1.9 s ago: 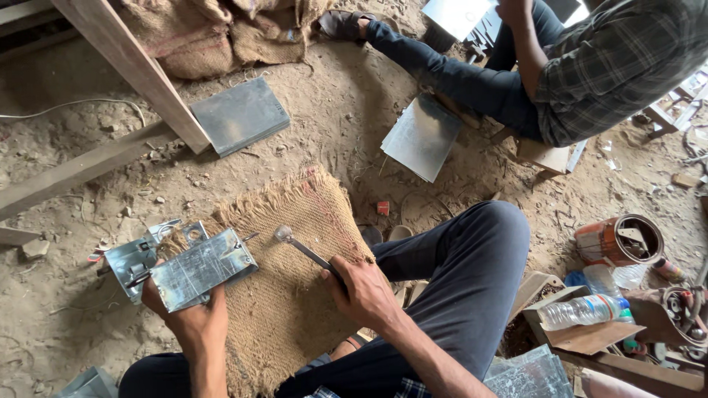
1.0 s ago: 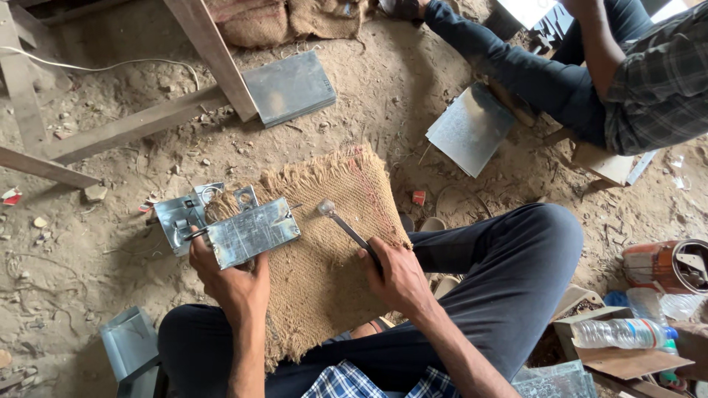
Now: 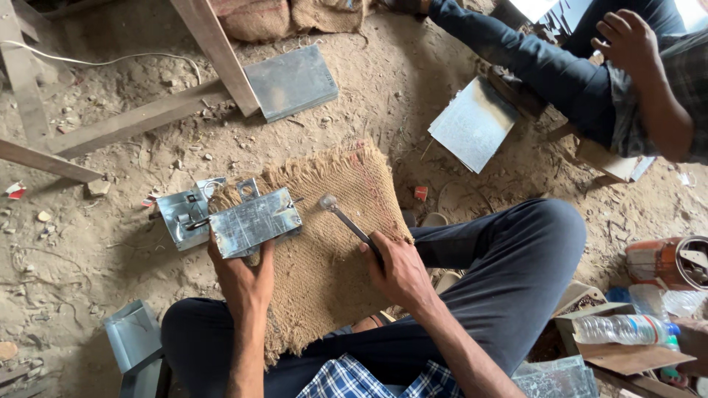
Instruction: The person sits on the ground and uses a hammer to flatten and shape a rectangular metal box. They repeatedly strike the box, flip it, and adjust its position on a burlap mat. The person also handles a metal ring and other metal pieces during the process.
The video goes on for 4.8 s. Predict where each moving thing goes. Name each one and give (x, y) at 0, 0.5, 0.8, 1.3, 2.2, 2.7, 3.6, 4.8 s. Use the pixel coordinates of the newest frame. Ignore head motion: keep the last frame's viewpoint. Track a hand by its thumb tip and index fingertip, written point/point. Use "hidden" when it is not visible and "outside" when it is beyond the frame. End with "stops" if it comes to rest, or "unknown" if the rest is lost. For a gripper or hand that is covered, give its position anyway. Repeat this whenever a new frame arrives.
rectangular metal box with latch: (254, 223) (253, 222) (254, 221) (253, 222) (260, 219) (276, 215) (262, 219) (264, 218)

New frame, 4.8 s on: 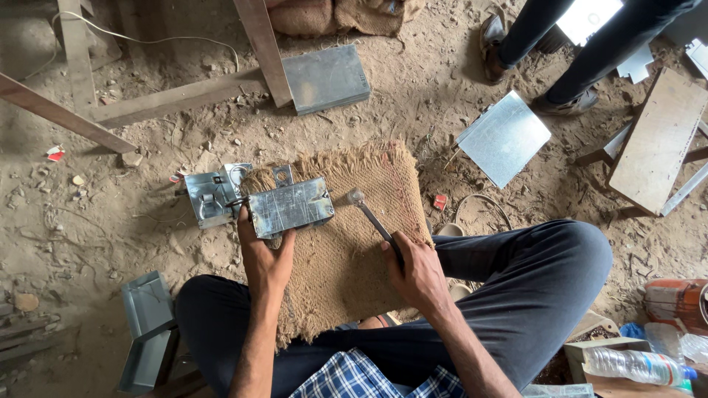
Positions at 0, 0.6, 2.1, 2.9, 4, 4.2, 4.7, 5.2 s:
rectangular metal box with latch: (290, 208) (287, 209) (317, 198) (322, 194) (302, 212) (323, 216) (361, 236) (372, 250)
ball-peen hammer: (376, 222) (375, 222) (406, 188) (400, 213) (388, 229) (385, 223) (378, 197) (380, 203)
left hand: (296, 228)/(242, 206) (293, 227)/(241, 207) (299, 221)/(262, 205) (301, 221)/(268, 205) (255, 213)/(250, 202) (285, 229)/(278, 230) (399, 286)/(387, 272) (359, 235)/(351, 186)
right hand: (384, 246)/(393, 254) (384, 247)/(392, 250) (419, 236)/(412, 202) (416, 259)/(414, 218) (395, 258)/(397, 226) (393, 256)/(393, 225) (394, 262)/(392, 246) (399, 264)/(393, 250)

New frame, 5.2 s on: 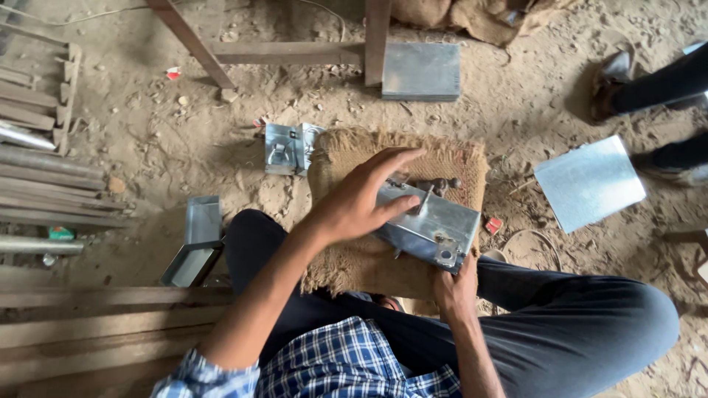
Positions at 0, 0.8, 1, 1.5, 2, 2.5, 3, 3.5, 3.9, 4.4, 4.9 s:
rectangular metal box with latch: (426, 224) (343, 200) (315, 195) (299, 181) (300, 205) (304, 207) (304, 209) (304, 209) (307, 203) (269, 191) (310, 183)
ball-peen hammer: (440, 190) (437, 211) (445, 214) (451, 210) (445, 208) (390, 177) (364, 194) (356, 179) (356, 194) (388, 205) (465, 202)
left hand: (419, 206)/(424, 158) (321, 177)/(324, 166) (297, 173)/(298, 158) (289, 185)/(296, 177) (291, 209)/(300, 203) (297, 215)/(305, 209) (299, 215)/(307, 209) (298, 212)/(306, 208) (300, 207)/(307, 200) (258, 189)/(262, 177) (286, 161)/(282, 145)
right hand: (441, 254)/(439, 239) (439, 246)/(445, 209) (448, 249)/(453, 214) (453, 247)/(460, 212) (448, 237)/(455, 206) (394, 216)/(392, 186) (383, 218)/(364, 190) (375, 216)/(360, 181) (379, 225)/(359, 192) (405, 241)/(397, 211) (456, 237)/(474, 198)

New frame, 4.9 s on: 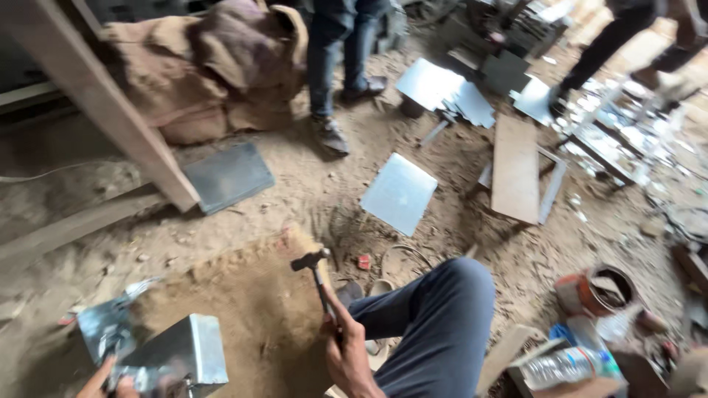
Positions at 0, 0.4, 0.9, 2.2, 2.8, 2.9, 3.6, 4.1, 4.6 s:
rectangular metal box with latch: (179, 356) (200, 372) (198, 388) (214, 380) (216, 372) (217, 372) (216, 368) (217, 366) (214, 361)
ball-peen hammer: (323, 290) (325, 292) (327, 295) (309, 311) (288, 322) stops
left hand: (137, 354)/(126, 339) (186, 369)/(189, 347) outside/(224, 370) (235, 376)/(218, 343) (240, 348)/(232, 331) (240, 349)/(232, 331) (242, 345)/(235, 328) (242, 346)/(234, 327) (236, 344)/(229, 329)
right hand: (332, 324)/(326, 283) (332, 318)/(331, 291) (334, 325)/(333, 292) (320, 340)/(306, 313) (310, 344)/(304, 320) (311, 343)/(305, 319) (312, 340)/(306, 317) stops

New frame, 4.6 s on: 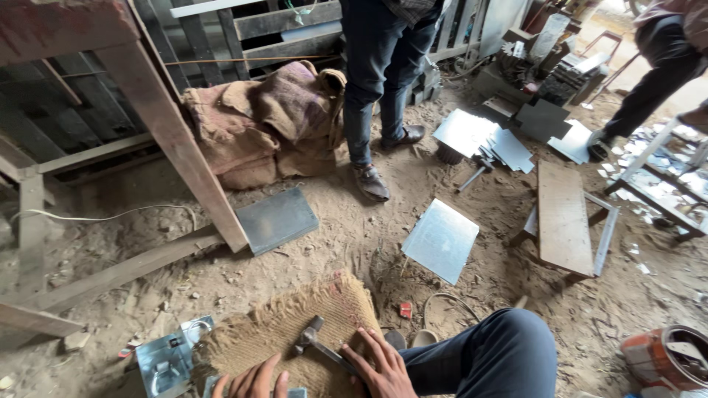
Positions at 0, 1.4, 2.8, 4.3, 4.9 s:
rectangular metal box with latch: (260, 391) outside outside outside outside
left hand: (280, 374)/(274, 359) (282, 376)/(274, 356) (287, 372)/(280, 356) outside outside
right hand: (352, 370)/(345, 346) (336, 388)/(350, 342) (337, 383)/(350, 337) (356, 370)/(357, 329) (359, 367)/(359, 327)

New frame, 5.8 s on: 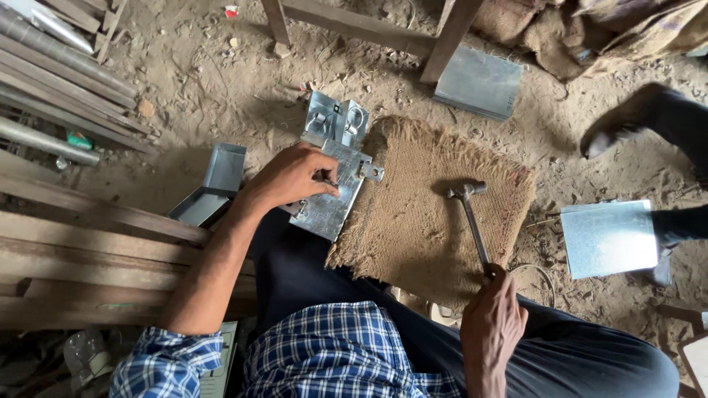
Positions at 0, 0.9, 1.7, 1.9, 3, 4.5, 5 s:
rectangular metal box with latch: (331, 190) (329, 193) (331, 190) (327, 188) (330, 122) (327, 128) (321, 114)
ball-peen hammer: (475, 227) (398, 193) (390, 205) (398, 209) (390, 206) (388, 199) (377, 196)
left hand: (337, 195)/(327, 181) (339, 196)/(329, 179) (337, 192)/(329, 178) (335, 188)/(326, 173) (330, 112)/(322, 102) (332, 137)/(329, 127) (320, 152)/(328, 149)
right hand: (487, 278)/(495, 266) (423, 246)/(418, 217) (414, 253)/(411, 225) (420, 261)/(420, 232) (403, 265)/(401, 232) (401, 255)/(402, 224) (396, 252)/(395, 223)

